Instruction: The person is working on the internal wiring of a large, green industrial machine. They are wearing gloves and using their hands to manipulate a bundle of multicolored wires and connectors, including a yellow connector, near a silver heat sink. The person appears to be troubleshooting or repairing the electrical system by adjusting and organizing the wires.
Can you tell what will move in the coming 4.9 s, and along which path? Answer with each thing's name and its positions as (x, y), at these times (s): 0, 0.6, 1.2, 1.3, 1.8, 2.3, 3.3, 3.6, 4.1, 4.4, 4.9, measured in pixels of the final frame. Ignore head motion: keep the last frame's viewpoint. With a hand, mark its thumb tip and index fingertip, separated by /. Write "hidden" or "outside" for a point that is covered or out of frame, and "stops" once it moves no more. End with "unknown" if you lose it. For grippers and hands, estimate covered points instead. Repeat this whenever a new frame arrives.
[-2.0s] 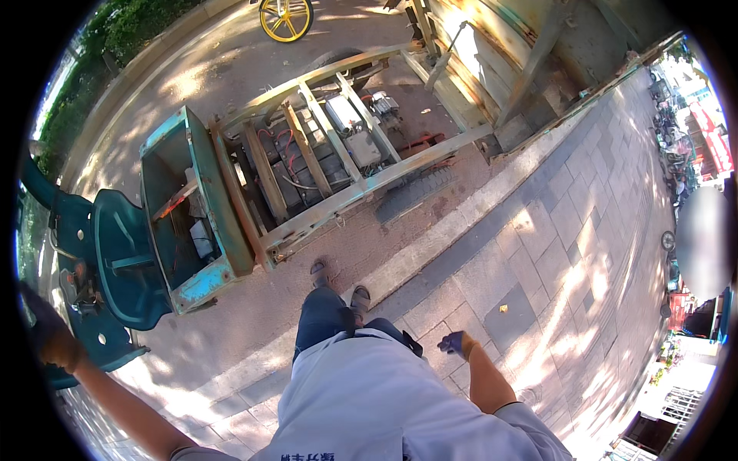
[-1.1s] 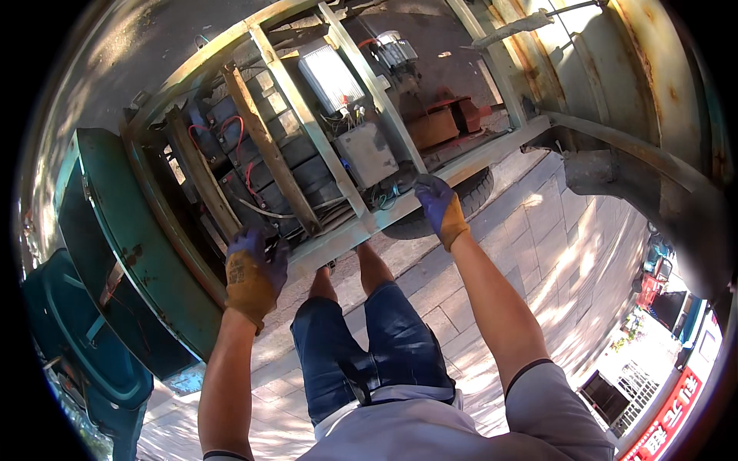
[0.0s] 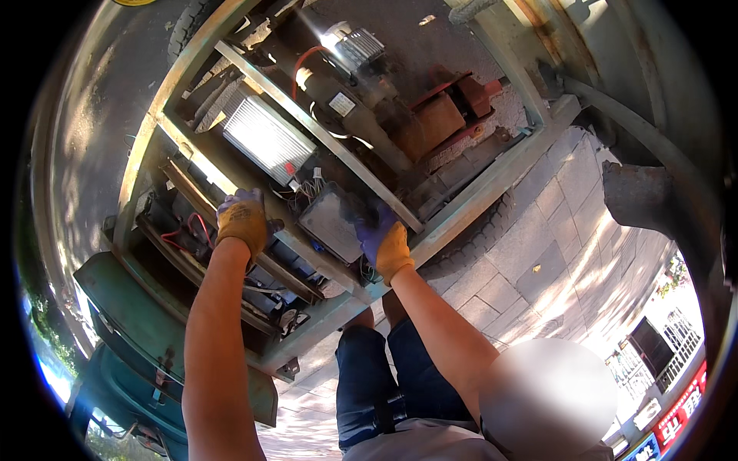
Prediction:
left hand: (279, 225)/(254, 200) (276, 223)/(251, 197) (281, 223)/(258, 197) (281, 225)/(257, 200) (278, 223)/(254, 198) (273, 223)/(249, 201) (281, 221)/(273, 205) (284, 210)/(282, 207) (287, 221)/(287, 217) (286, 225)/(288, 222) (286, 229)/(288, 226)
right hand: (356, 220)/(370, 200) (349, 213)/(362, 186) (374, 209)/(372, 206) (373, 212)/(371, 209) (371, 203)/(369, 201) (347, 209)/(345, 202) (388, 212)/(386, 207) (391, 211)/(390, 206) (396, 209)/(394, 209) (392, 212)/(393, 213) (391, 218)/(392, 218)

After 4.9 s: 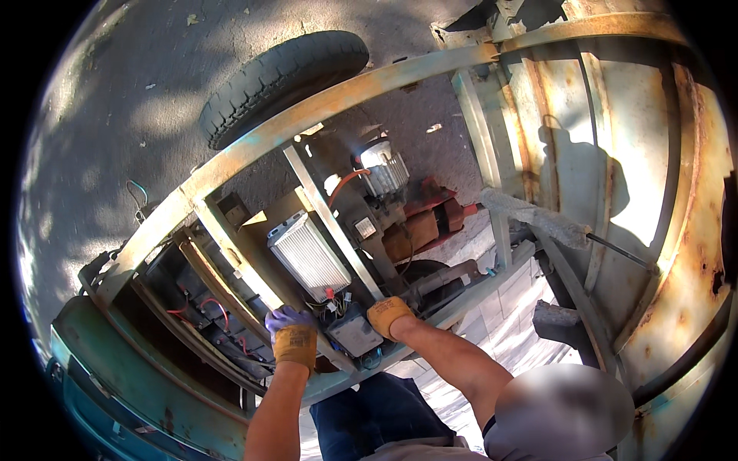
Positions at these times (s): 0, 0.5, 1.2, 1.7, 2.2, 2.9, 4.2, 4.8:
grey plastic junction box cover: (354, 332) (354, 332) (354, 332) (354, 332) (362, 339) (360, 339) (369, 377) (368, 377)
multicolored wire bundle with yellow and white connectors: (336, 305) (336, 305) (336, 305) (336, 305) (336, 305) (336, 305) (352, 322) (360, 327)
left hand: (301, 324)/(299, 319) (304, 329)/(293, 317) (303, 324)/(282, 306) (319, 311)/(312, 300) (355, 316)/(363, 304) (361, 309)/(356, 299) (337, 363)/(348, 354) (333, 360)/(343, 344)
right hand: (384, 324)/(383, 322) (375, 321)/(376, 321) (372, 313)/(372, 310) (370, 309)/(398, 277) (369, 299)/(383, 269) (369, 310)/(377, 282) (357, 336)/(367, 311) (386, 347)/(390, 336)

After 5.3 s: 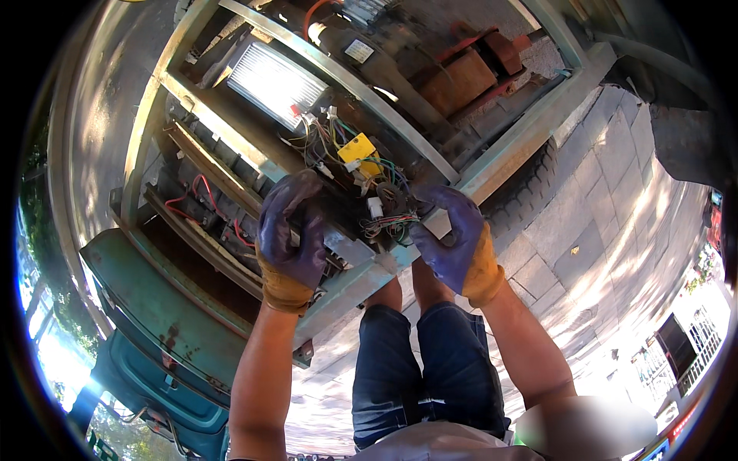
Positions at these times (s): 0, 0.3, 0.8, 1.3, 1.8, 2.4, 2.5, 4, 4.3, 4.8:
grey plastic junction box cover: (339, 228) (346, 231) (332, 235) (325, 238) (332, 239) (326, 238) (323, 238) (315, 223) (336, 213) (324, 214)
multicolored wire bundle with yellow and white connectors: (359, 164) (328, 150) (341, 156) (323, 156) (358, 194) (336, 155) (340, 157) (337, 156) (336, 144) (339, 140)
left hand: (306, 212)/(307, 185) (322, 217)/(323, 192) (322, 218)/(316, 200) (321, 219)/(310, 198) (330, 218)/(323, 198) (328, 217)/(318, 199) (325, 217)/(312, 198) (303, 219)/(296, 183) (284, 180)/(285, 149) (293, 154)/(314, 126)
right hand: (418, 228)/(422, 189) (345, 136)/(353, 112) (355, 118)/(356, 105) (360, 112)/(358, 84) (312, 151)/(298, 134) (338, 112)/(333, 110) (341, 110)/(338, 110) (364, 125)/(360, 114) (341, 185)/(335, 169) (333, 203)/(317, 178)

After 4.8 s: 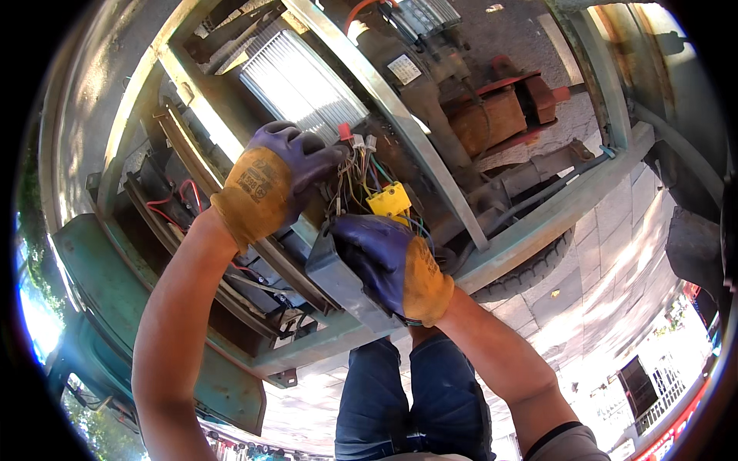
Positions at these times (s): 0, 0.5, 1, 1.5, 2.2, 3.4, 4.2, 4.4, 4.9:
grey plastic junction box cover: (346, 282) (345, 261) (350, 251) stops
multicolored wire bundle with yellow and white connectors: (375, 194) (373, 190) (347, 179) (349, 180) (357, 178) (375, 191) (366, 190) (364, 195) (379, 198)
left hand: (306, 185)/(338, 157) (309, 211)/(332, 187) (307, 208)/(320, 185) (310, 202)/(327, 178) (325, 197)/(331, 174) (321, 198)/(325, 182) (324, 196)/(321, 173) (323, 192)/(322, 175) (315, 191)/(324, 183)
right hand: (351, 258)/(336, 228) (357, 273)/(337, 226) (362, 223)/(345, 208) (381, 218)/(374, 199) (382, 210)/(375, 198) (401, 208)/(393, 164) (392, 181)/(370, 135) (387, 193)/(367, 160) (418, 199)/(420, 156)

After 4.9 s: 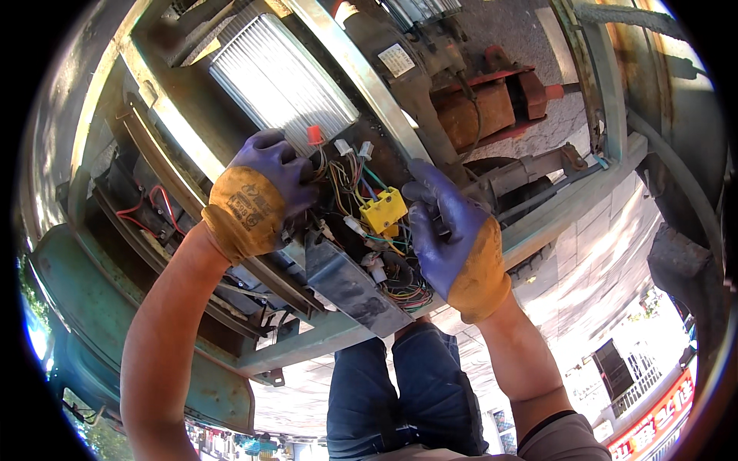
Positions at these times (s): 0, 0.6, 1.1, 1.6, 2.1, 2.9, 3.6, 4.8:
multicolored wire bundle with yellow and white connectors: (367, 205) (358, 179) (360, 194) (358, 206) (362, 206) (365, 206) (365, 208) (368, 224)
left hand: (296, 194)/(306, 184) (304, 206)/(314, 181) (295, 220)/(316, 186) (282, 221)/(299, 193) (286, 206)/(304, 179) (291, 158)/(307, 135) (268, 189)/(277, 161) (309, 261)/(342, 219)
right hand: (411, 212)/(415, 165) (344, 225)/(335, 203) (337, 265)/(321, 228) (386, 233)/(391, 172) (390, 227)/(406, 175) (415, 216)/(411, 171) (406, 223)/(410, 167) (356, 176)/(335, 176)

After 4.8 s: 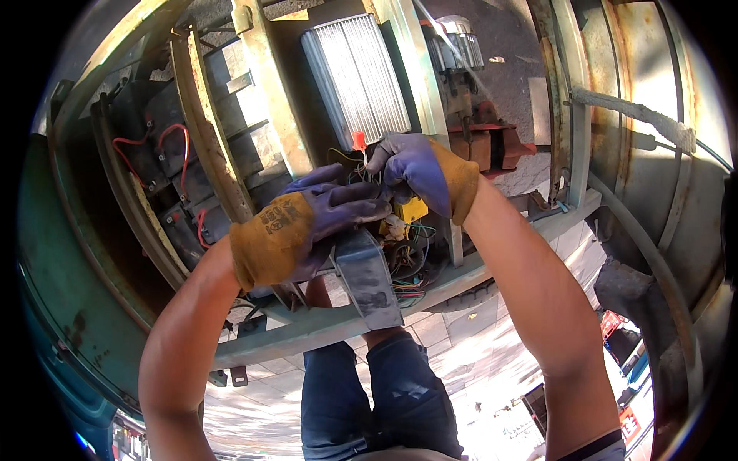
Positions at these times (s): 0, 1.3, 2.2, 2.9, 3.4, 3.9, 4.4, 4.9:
multicolored wire bundle with yellow and white connectors: (398, 216) (389, 222) (393, 221) (369, 183) (370, 174) (368, 175) (367, 176) (379, 185)
left hand: (333, 241)/(388, 204) (324, 206)/(343, 193) (330, 206)/(344, 202) (319, 207)/(336, 187) (335, 199)/(356, 179) (324, 188)/(352, 178) (360, 158)/(359, 156) (380, 159)/(378, 157)
right hand: (391, 175)/(370, 170) (385, 197)/(369, 190) (386, 186)/(373, 182) (394, 229)/(361, 192) (383, 220)/(365, 196) (381, 215)/(364, 195) (382, 220)/(365, 195) (386, 186)/(387, 159)

